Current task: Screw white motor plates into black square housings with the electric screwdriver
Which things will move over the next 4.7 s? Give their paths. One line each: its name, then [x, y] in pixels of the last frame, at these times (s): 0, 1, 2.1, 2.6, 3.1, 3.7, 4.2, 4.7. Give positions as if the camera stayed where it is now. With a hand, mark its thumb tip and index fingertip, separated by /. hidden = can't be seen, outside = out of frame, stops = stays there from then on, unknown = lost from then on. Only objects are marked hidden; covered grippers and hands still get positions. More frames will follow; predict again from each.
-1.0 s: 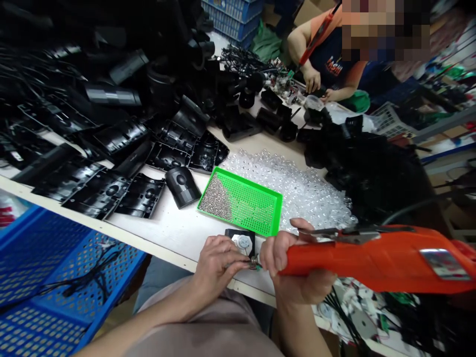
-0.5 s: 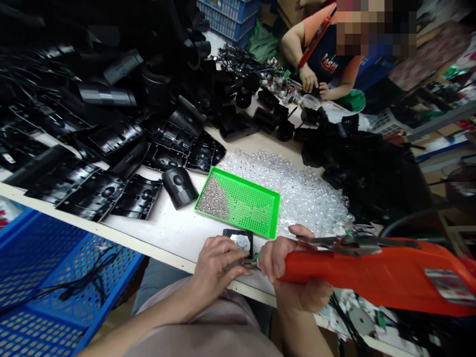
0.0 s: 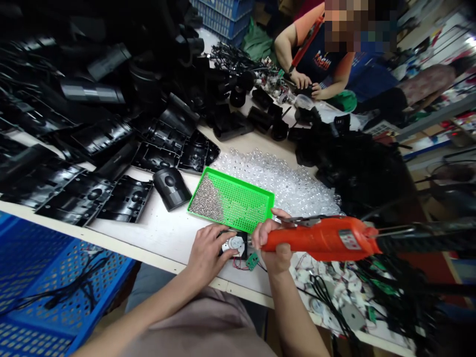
orange electric screwdriver: [316, 239] hidden [378, 226] [305, 247] [310, 228] [314, 212] [312, 212] [329, 236]
left hand: [236, 249]/[236, 234] [234, 246]/[236, 235] [235, 247]/[236, 235] [236, 248]/[237, 235] [236, 248]/[237, 237] [234, 247]/[230, 230] [235, 250]/[231, 231] [230, 253]/[236, 246]

